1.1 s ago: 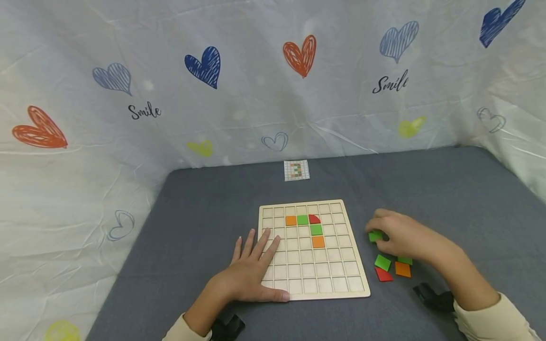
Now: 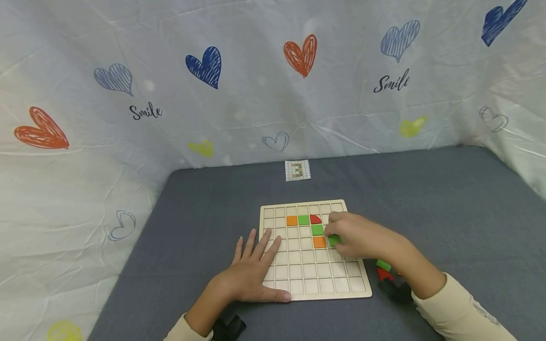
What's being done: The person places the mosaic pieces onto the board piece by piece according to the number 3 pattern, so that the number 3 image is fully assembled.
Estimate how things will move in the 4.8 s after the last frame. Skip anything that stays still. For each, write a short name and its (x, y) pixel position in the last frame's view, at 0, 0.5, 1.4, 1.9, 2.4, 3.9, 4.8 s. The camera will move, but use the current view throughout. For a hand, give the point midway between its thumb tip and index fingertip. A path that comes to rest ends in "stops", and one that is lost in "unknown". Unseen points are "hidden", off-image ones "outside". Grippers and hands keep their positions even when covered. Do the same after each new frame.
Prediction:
green square tile: (334, 241) (321, 241) (305, 245) hidden hidden (307, 242) (307, 242)
right hand: (332, 243) (320, 245) (306, 250) (307, 251) (309, 252) (403, 257) (396, 254)

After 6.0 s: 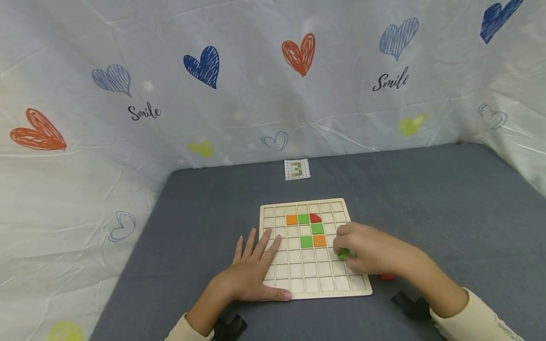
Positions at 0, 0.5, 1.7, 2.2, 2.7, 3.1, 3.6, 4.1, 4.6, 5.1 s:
green square tile: (344, 253) (330, 255) (319, 257) stops
red quarter-circle tile: (387, 277) (387, 277) (387, 277) (387, 277) (387, 277) (387, 277) (384, 276) (375, 273) (372, 269) (376, 264)
right hand: (345, 257) (330, 257) (319, 260) (335, 272) (382, 258) (398, 270) (393, 268) (373, 271) (372, 276) (377, 269)

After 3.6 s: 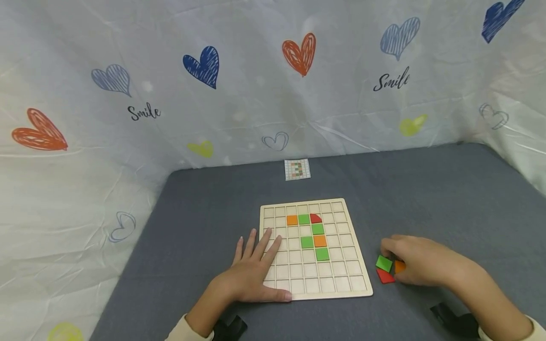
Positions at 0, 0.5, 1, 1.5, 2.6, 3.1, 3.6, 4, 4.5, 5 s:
red quarter-circle tile: (385, 277) (376, 274) (373, 270) (377, 265) (336, 270) (329, 271) (322, 272) stops
right hand: (393, 269) (373, 272) (372, 276) (377, 270) (335, 272) (328, 276) (321, 278) (324, 277) (330, 278) (330, 285)

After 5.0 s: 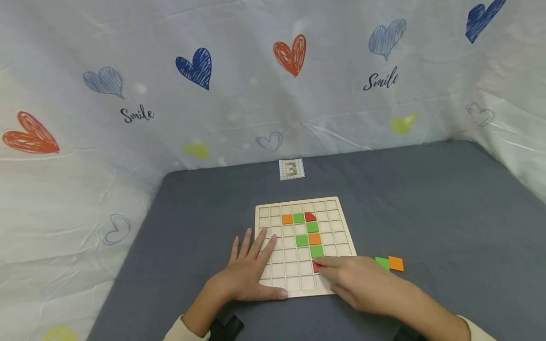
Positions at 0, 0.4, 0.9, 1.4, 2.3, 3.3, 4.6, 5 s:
green square tile: (382, 263) (382, 263) (382, 263) (380, 263) (367, 260) (321, 266) (303, 271) (304, 272)
right hand: (324, 282) (334, 272) (387, 268) (385, 264) (369, 261) (323, 270) (305, 276) (304, 275)

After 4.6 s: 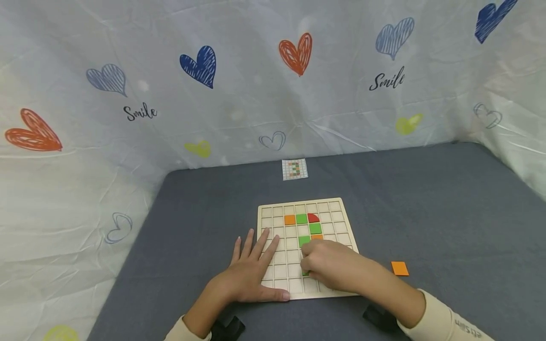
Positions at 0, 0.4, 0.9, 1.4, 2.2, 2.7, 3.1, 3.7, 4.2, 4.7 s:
orange square tile: (399, 268) (399, 268) (399, 268) (399, 268) (399, 268) (396, 267) (395, 266) (384, 261) (367, 261) (349, 258)
right hand: (308, 278) (307, 277) (308, 277) (309, 278) (388, 276) (396, 272) (393, 270) (378, 264) (364, 265) (348, 262)

